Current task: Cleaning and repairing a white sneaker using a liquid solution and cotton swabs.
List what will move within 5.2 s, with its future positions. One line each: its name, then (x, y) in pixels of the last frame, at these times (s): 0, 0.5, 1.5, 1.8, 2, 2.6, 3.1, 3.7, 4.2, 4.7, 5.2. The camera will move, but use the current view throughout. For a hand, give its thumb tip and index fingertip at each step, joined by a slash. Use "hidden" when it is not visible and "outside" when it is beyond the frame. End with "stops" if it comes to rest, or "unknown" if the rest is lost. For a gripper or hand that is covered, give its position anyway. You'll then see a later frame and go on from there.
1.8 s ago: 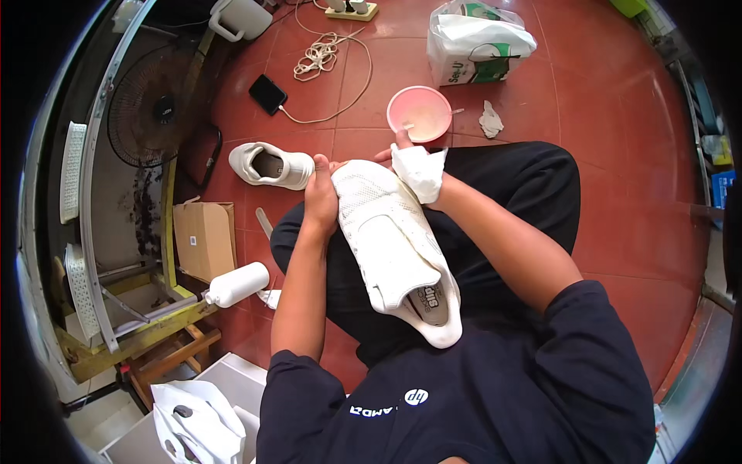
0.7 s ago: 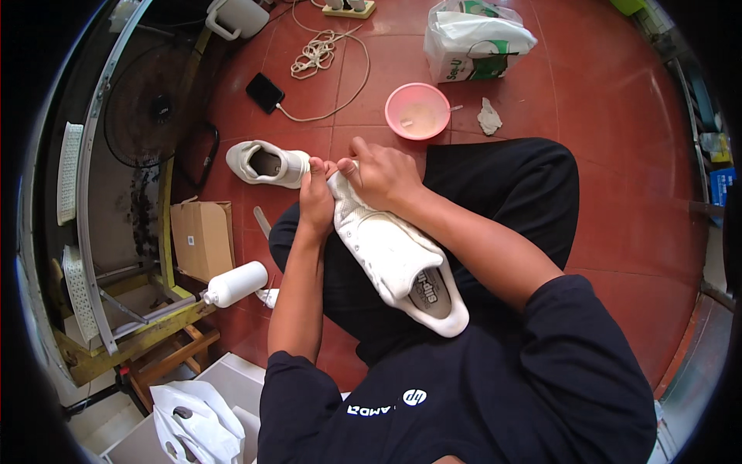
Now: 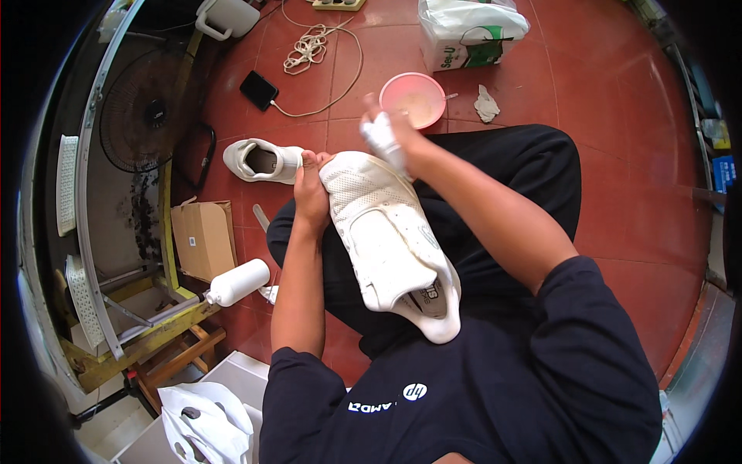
white paper tissue: (383, 142) (423, 122) (486, 97) stops
white paper tissue: (478, 16) (470, 13) (456, 8) (450, 5) outside (448, 160) (371, 203) (403, 207) (368, 191) (363, 185) (366, 192)
left hand: (300, 148)/(336, 166) (310, 149)/(343, 166) (288, 152)/(320, 167) (295, 149)/(324, 169) (296, 147)/(328, 166) (297, 138)/(339, 147) (313, 148)/(347, 156) (301, 148)/(340, 153) (310, 147)/(344, 155) (315, 145)/(343, 157) (308, 149)/(342, 157)
right hand: (362, 103)/(365, 140) (358, 176)/(377, 162) (459, 31)/(468, 20) (467, 13)/(464, 3) outside (417, 130)/(415, 116) (374, 188)/(378, 151) (387, 192)/(394, 175) (356, 182)/(376, 163) (363, 181)/(381, 167) (366, 188)/(382, 173)

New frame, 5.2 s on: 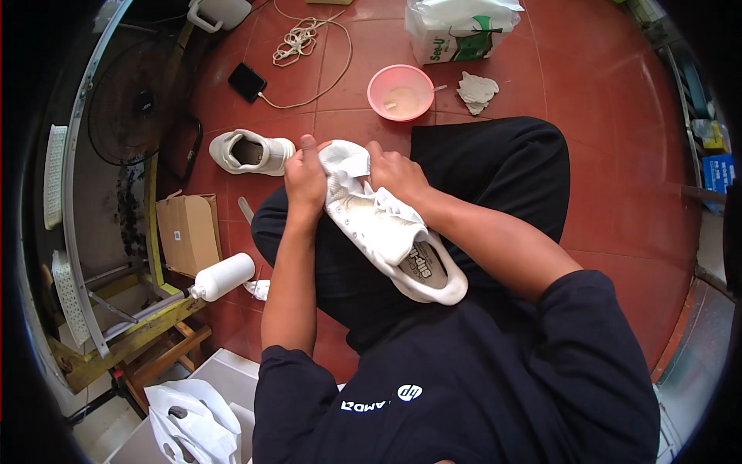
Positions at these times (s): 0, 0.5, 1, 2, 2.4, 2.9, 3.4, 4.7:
white laceless sneaker: (387, 229) (377, 229) (377, 230) (367, 208) (366, 214) (358, 213) (367, 210) (354, 211)
white paper tissue: (359, 177) (455, 164) (404, 199) (423, 206) (402, 235) (378, 249) (388, 236) (326, 242)
left hand: (302, 134)/(335, 144) (284, 136)/(330, 140) (289, 136)/(331, 142) (428, 278)/(405, 247) (411, 265)/(397, 232) (380, 239)/(368, 221) (361, 253)/(385, 235) (354, 286)/(373, 239)
right hand: (359, 176)/(376, 162) (424, 128)/(415, 137) (371, 169)/(375, 141) (378, 171)/(392, 147) (379, 201)/(372, 158) (369, 227)/(361, 213) (372, 209)/(385, 218) (321, 250)/(330, 229)

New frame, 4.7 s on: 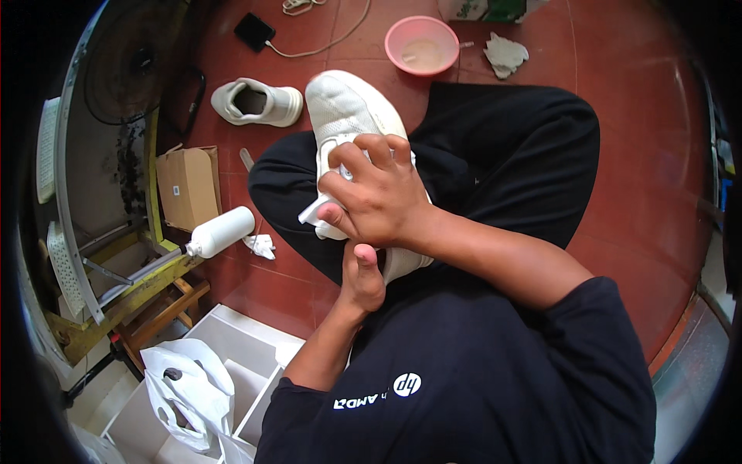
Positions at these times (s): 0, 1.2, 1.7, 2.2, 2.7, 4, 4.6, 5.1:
white laceless sneaker: (363, 172) (387, 162) (389, 167) (403, 168) (402, 169) (404, 167) (421, 174) (407, 183)
white paper tissue: (330, 203) (361, 209) (406, 172) (451, 138) (424, 132) (397, 125) hidden hidden
left hand: (357, 254)/(382, 202) (441, 237)/(427, 216) (438, 237)/(419, 226) (448, 241)/(431, 222) (439, 239)/(422, 221) (445, 243)/(422, 228) (456, 278)/(450, 241) (344, 87)/(369, 88)
right hand: (324, 212)/(335, 190) (357, 208)/(377, 198) (345, 177)/(368, 163) (368, 150)/(392, 140) (369, 93)/(389, 89) (392, 113)/(402, 87) (402, 91)/(422, 89) (358, 94)/(380, 75)

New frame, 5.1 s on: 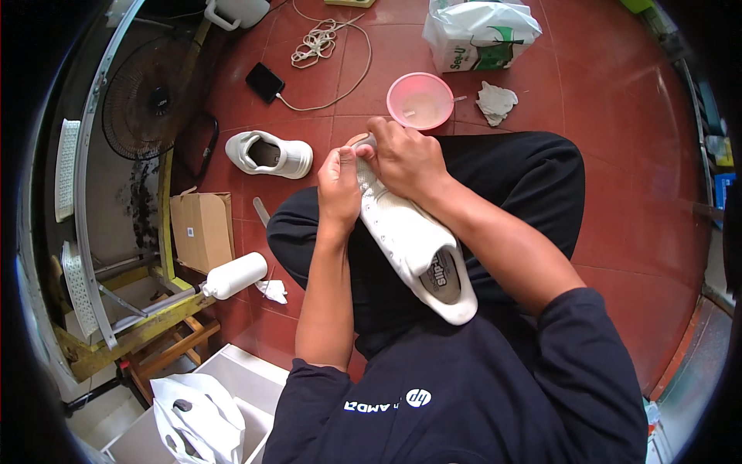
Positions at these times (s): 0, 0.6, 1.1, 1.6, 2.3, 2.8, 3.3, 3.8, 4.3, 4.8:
white paper tissue: hidden (366, 167) (398, 140) (389, 128) (404, 153) (415, 172) (421, 201) (416, 189) (437, 208) (498, 272)
left hand: (348, 144)/(370, 144) (344, 148)/(366, 143) (339, 152)/(366, 151) (332, 154)/(360, 147) (333, 155)/(361, 148) (328, 154)/(357, 145) (326, 155)/(353, 147) (336, 152)/(358, 150) (337, 149)/(358, 148) (338, 140)/(361, 146)
right hand: (360, 150)/(380, 131) (357, 128)/(368, 140) (387, 89)/(388, 109) (373, 77)/(365, 109) (382, 160)/(402, 144) (402, 178)/(410, 167) (406, 203)/(422, 186) (410, 202)/(425, 206) (424, 213)/(421, 216) (478, 271)/(480, 266)

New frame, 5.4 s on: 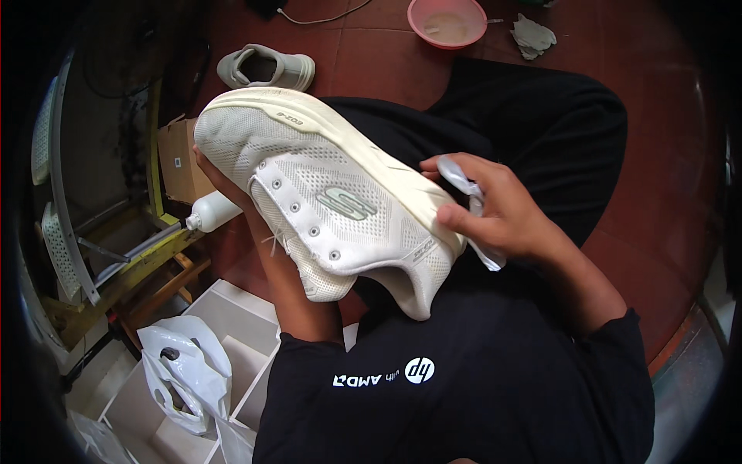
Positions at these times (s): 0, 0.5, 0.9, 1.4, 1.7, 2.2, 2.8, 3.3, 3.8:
white laceless sneaker: (334, 197) (367, 185) (366, 180) (371, 170) (371, 170) (362, 197) (358, 191) (391, 162) (442, 144)
white paper tissue: (473, 206) (512, 170) (422, 200) (442, 182) (446, 185) (553, 102) hidden hidden hidden
left hand: (198, 148)/(235, 108) (236, 113)/(286, 75) (238, 118)/(288, 84) (260, 107)/(302, 79) (258, 107)/(298, 80) (235, 127)/(284, 88) (239, 121)/(303, 80) (287, 78)/(322, 61) (443, 144)/(322, 79)
right hand: (437, 217)/(431, 174) (490, 134)/(480, 154) (426, 239)/(434, 162) (452, 215)/(450, 191) (458, 221)/(451, 205) (565, 102)/(552, 95) (408, 263)/(459, 202) (447, 242)/(470, 177) (496, 158)/(481, 143)

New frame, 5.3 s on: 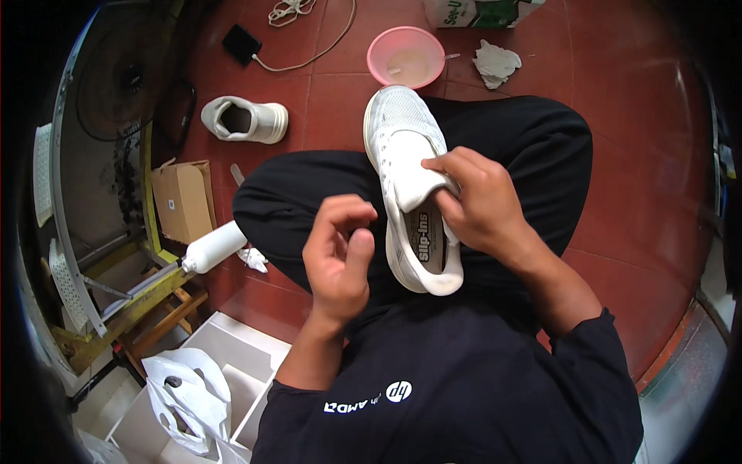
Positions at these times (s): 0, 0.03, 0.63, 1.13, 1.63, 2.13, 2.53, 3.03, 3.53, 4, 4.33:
white laceless sneaker: (412, 189) (407, 191) (333, 214) (324, 194) (291, 104) (315, 108) (327, 119) (334, 119) (307, 103) (298, 112) (296, 112)
white paper tissue: hidden hidden (460, 119) (485, 56) stops
clear-handled toothbrush: (428, 63) (428, 63) (428, 63) (428, 63) (428, 63) (413, 54) (420, 48) (450, 53) (438, 44) (372, 121) (366, 129)
left hand: (365, 232)/(360, 205) (368, 254)/(365, 226) (310, 247)/(306, 229) (276, 227)/(291, 219) (259, 112)/(281, 96) (276, 125)/(300, 106) (304, 144)/(324, 112) (306, 116)/(332, 104) (269, 129)/(326, 101) (273, 146)/(325, 104) (270, 151)/(323, 104)
right hand: (441, 187)/(429, 164) (439, 185)/(426, 163) (450, 47)/(443, 70) (501, 60)/(506, 54) (435, 72)/(438, 58) (446, 60)/(437, 54) (449, 52)/(441, 44) (478, 50)/(478, 45) (474, 56)/(470, 56) (422, 127)/(416, 119) (416, 134)/(410, 126)

